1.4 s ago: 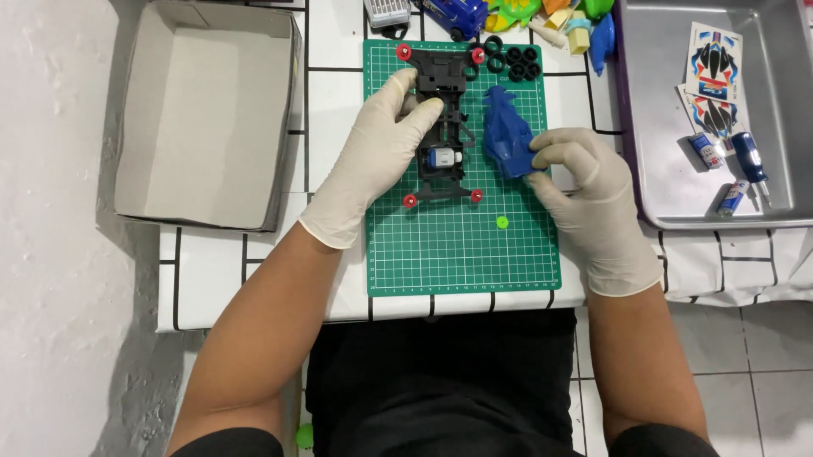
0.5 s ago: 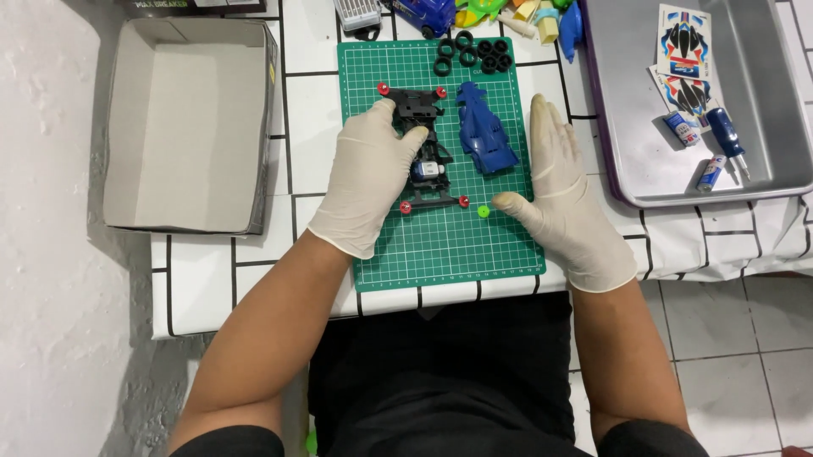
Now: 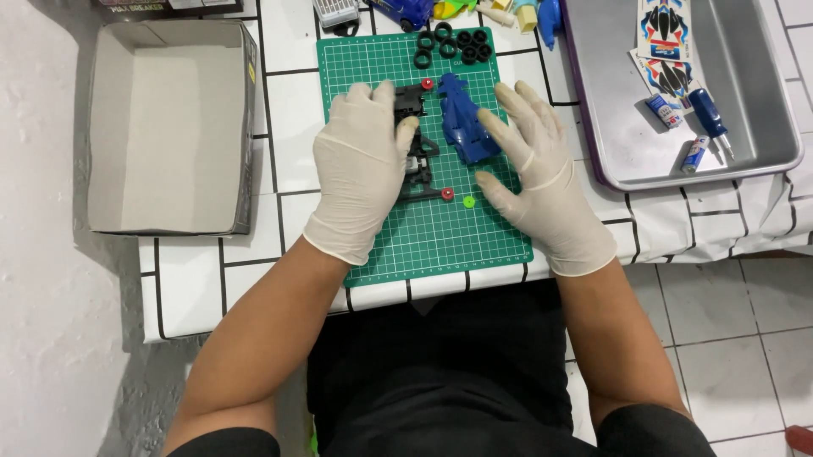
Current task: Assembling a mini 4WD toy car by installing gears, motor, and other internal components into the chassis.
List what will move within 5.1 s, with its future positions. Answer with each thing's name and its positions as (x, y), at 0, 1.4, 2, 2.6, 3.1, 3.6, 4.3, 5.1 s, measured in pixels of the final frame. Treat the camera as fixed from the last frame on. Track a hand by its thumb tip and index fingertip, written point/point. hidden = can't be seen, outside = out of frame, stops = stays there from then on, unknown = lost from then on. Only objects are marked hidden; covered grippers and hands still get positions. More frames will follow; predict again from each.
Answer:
left hand: (413, 118)/(385, 106) (498, 234)/(503, 242) (555, 258)/(553, 236) (539, 328)/(537, 308) (477, 238)/(475, 233) (476, 250)/(477, 260) (375, 125)/(376, 101) (357, 127)/(345, 131)
right hand: (475, 170)/(479, 113) (449, 205)/(428, 143) (392, 241)/(389, 137) (396, 223)/(436, 104) (467, 175)/(457, 120) (461, 183)/(448, 137) (524, 109)/(528, 51) (505, 52)/(497, 45)

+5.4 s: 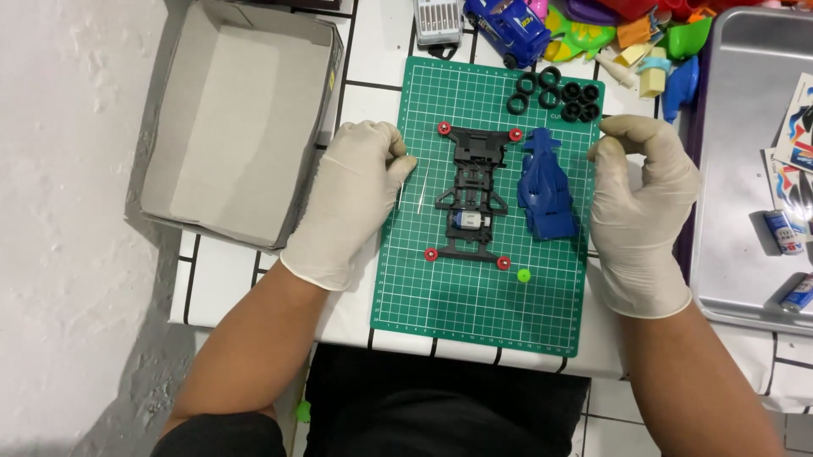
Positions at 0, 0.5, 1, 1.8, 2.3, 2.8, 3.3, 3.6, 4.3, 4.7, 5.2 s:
black rubber tire: (517, 104) (517, 104) (517, 104) (518, 105) (530, 103) (531, 141) (539, 146) (541, 147) (551, 158) stops
black plastic wheel hub: (570, 112) (570, 112) (570, 112) (574, 116) (587, 111) (542, 154) (546, 157) (545, 155) (548, 168) stops
left hand: (411, 160)/(400, 168) (390, 160)/(390, 171) (535, 84)/(563, 72) (521, 87)/(503, 90) (523, 102)/(517, 103) (535, 149)/(534, 118) (549, 156)/(542, 122) (557, 164)/(549, 126) (548, 179)/(546, 136) (556, 179)/(552, 146) (558, 174)/(554, 149)
right hand: (614, 141)/(607, 126) (681, 135)/(656, 176) (624, 138)/(618, 124) (571, 121)/(582, 102) (586, 119)/(596, 102) (534, 160)/(557, 138) (538, 160)/(560, 141) (536, 163)/(559, 144) (547, 175)/(565, 138) (546, 177)/(564, 143) (553, 173)/(568, 153)

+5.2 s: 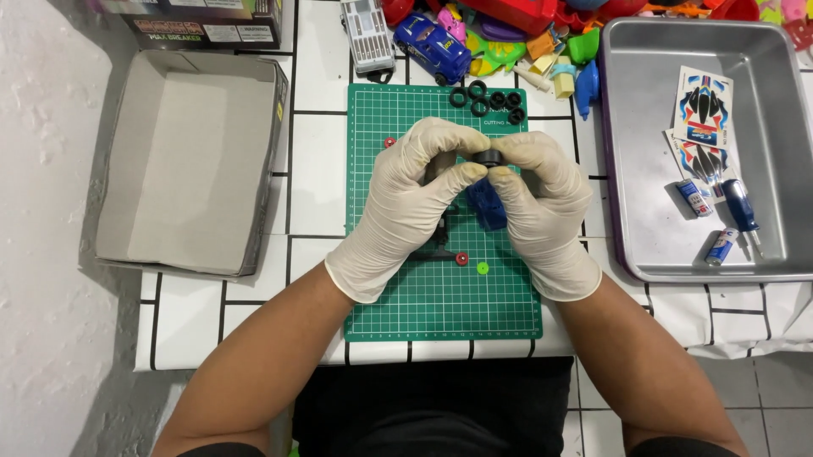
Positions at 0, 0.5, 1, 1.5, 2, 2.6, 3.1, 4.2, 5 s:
black rubber tire: (486, 157) (487, 150) (483, 152) (508, 126) (455, 125) stops
black rubber tire: (479, 108) (479, 108) (479, 108) (479, 108) (481, 107) (484, 107) (486, 108) (465, 132) (466, 129)
black plastic wheel hub: (488, 161) (488, 152) (484, 153) (508, 126) (455, 125) stops
black plastic wheel hub: (516, 116) (516, 116) (516, 116) hidden hidden (524, 113) (530, 108) (476, 132) (475, 133)
left hand: (491, 164)/(483, 143) (491, 152)/(482, 133) (486, 154)/(478, 129) (410, 117)/(427, 83) (419, 117)/(424, 91) (478, 114)/(485, 94) (483, 108)/(487, 105) (466, 134)/(473, 104) (468, 134)/(467, 100)
right hand: (490, 166)/(500, 147) (488, 157)/(499, 135) (470, 164)/(489, 129) (511, 134)/(513, 109) (466, 111)/(457, 107) (511, 121)/(520, 110) (516, 123)/(521, 92) (473, 139)/(488, 114) (473, 140)/(489, 113)

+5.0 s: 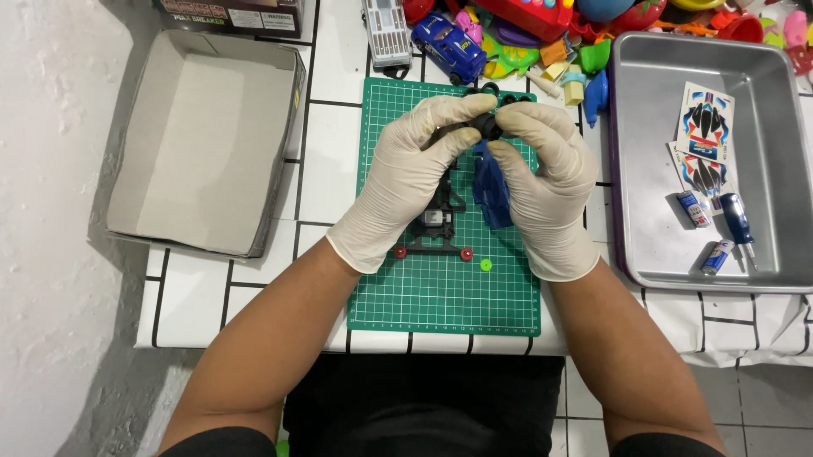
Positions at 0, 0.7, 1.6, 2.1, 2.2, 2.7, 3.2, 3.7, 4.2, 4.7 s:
black rubber tire: (484, 124) (490, 124) (486, 123) (452, 113) (451, 117) hidden hidden hidden hidden hidden
black rubber tire: (472, 98) (472, 98) (472, 98) (472, 98) (472, 98) (472, 98) (477, 95) (471, 109) (483, 115) (489, 118)
black plastic wheel hub: (492, 129) (492, 132) (488, 125) (452, 113) (451, 117) hidden hidden hidden hidden hidden
black plastic wheel hub: (525, 100) (525, 100) (525, 100) (525, 100) (525, 100) (526, 103) (539, 104) (501, 119) (491, 123) (494, 126)
left hand: (486, 129)/(487, 97) (493, 139)/(496, 102) (491, 122)/(493, 100) (445, 102)/(454, 103) (443, 108)/(450, 118) (455, 92)/(459, 101) (465, 83)/(459, 88) (464, 113)/(469, 92) (493, 122)/(483, 99) (498, 128)/(490, 105)
right hand: (489, 136)/(506, 110) (485, 142)/(505, 109) (486, 133)/(498, 121) (559, 104)/(551, 85) (554, 109)/(543, 92) (526, 109)/(530, 85) (537, 110)/(538, 90) (502, 126)/(510, 105) (483, 130)/(501, 108) (482, 135)/(507, 100)

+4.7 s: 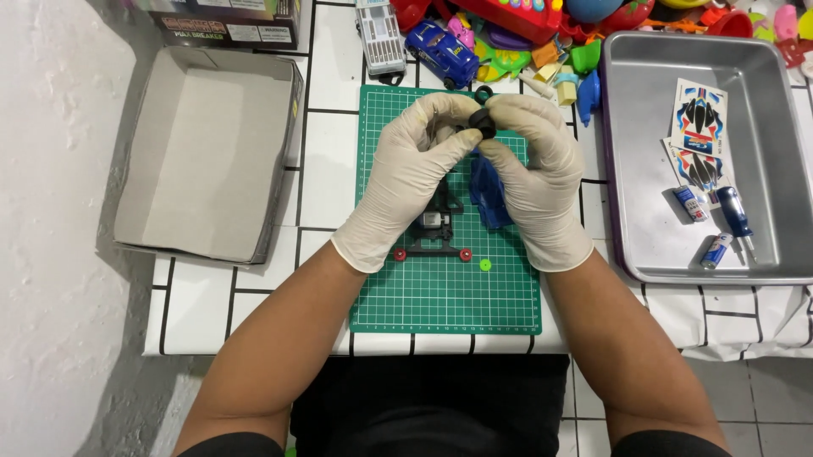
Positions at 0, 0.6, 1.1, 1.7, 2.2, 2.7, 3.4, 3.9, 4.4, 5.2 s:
black rubber tire: (480, 121) (485, 118) (484, 124) (486, 122) (454, 96) (451, 104) hidden hidden hidden hidden
black rubber tire: (483, 95) (483, 95) (483, 95) (483, 95) (483, 95) (483, 95) (492, 100) (475, 91) (463, 120) (472, 121)
black plastic wheel hub: (486, 128) (486, 127) (486, 130) (487, 125) (453, 96) (450, 104) hidden hidden hidden hidden
black plastic wheel hub: (503, 104) (503, 104) (503, 104) (503, 104) (503, 104) (503, 104) (508, 108) (514, 98) (473, 130) (478, 128)
left hand: (490, 130)/(481, 108) (489, 135)/(482, 108) (489, 134)/(485, 107) (487, 125)/(486, 102) (450, 99)/(448, 78) (449, 98)/(452, 99) (477, 80)/(482, 88) (477, 97)/(477, 68) (472, 119)/(467, 98) (476, 120)/(474, 100)
right hand: (475, 137)/(498, 103) (491, 133)/(503, 99) (486, 136)/(499, 109) (488, 131)/(500, 117) (530, 100)/(536, 74) (530, 114)/(521, 96) (501, 113)/(507, 95) (512, 113)/(523, 87) (465, 138)/(480, 113) (471, 132)/(486, 117)

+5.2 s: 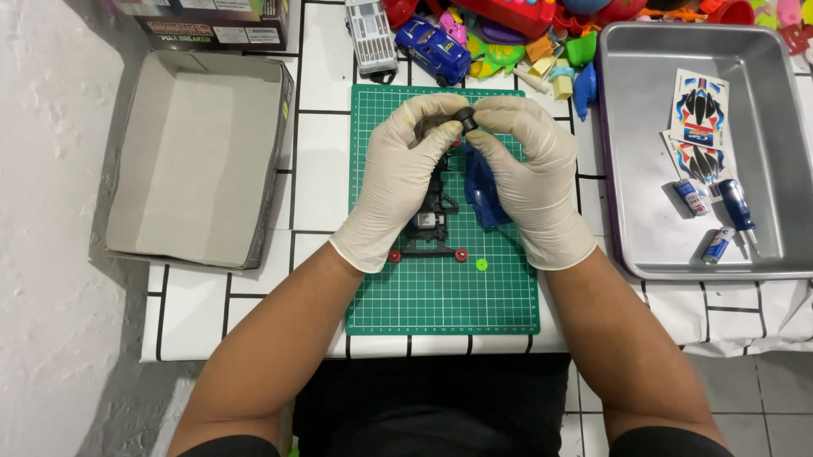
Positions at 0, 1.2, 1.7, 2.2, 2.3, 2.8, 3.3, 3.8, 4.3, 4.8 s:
black rubber tire: (462, 118) (477, 124) (459, 116) (490, 107) (484, 109) (469, 128) (470, 122) (470, 118) (448, 125) (430, 141)
black plastic wheel hub: (469, 124) (478, 129) (459, 116) (490, 107) (484, 109) (469, 128) (470, 122) (470, 118) (448, 125) (430, 141)
thin metal axle: hidden hidden hidden hidden hidden hidden hidden hidden (493, 115) (451, 147)
left hand: (467, 117)/(465, 96) (477, 133)/(475, 107) (455, 125)/(456, 95) (384, 91)/(392, 56) (384, 90)/(391, 57) (417, 107)/(433, 69) (488, 125)/(511, 91) (465, 127)/(476, 113) (450, 138)/(459, 106) (441, 147)/(438, 116)
right hand: (462, 129)/(476, 114) (482, 125)/(493, 109) (476, 135)/(486, 92) (489, 116)/(489, 93) (484, 118)/(484, 87) (495, 109)/(484, 95) (478, 129)/(482, 141) (543, 105)/(540, 111) (510, 126)/(499, 119) (464, 146)/(452, 139)

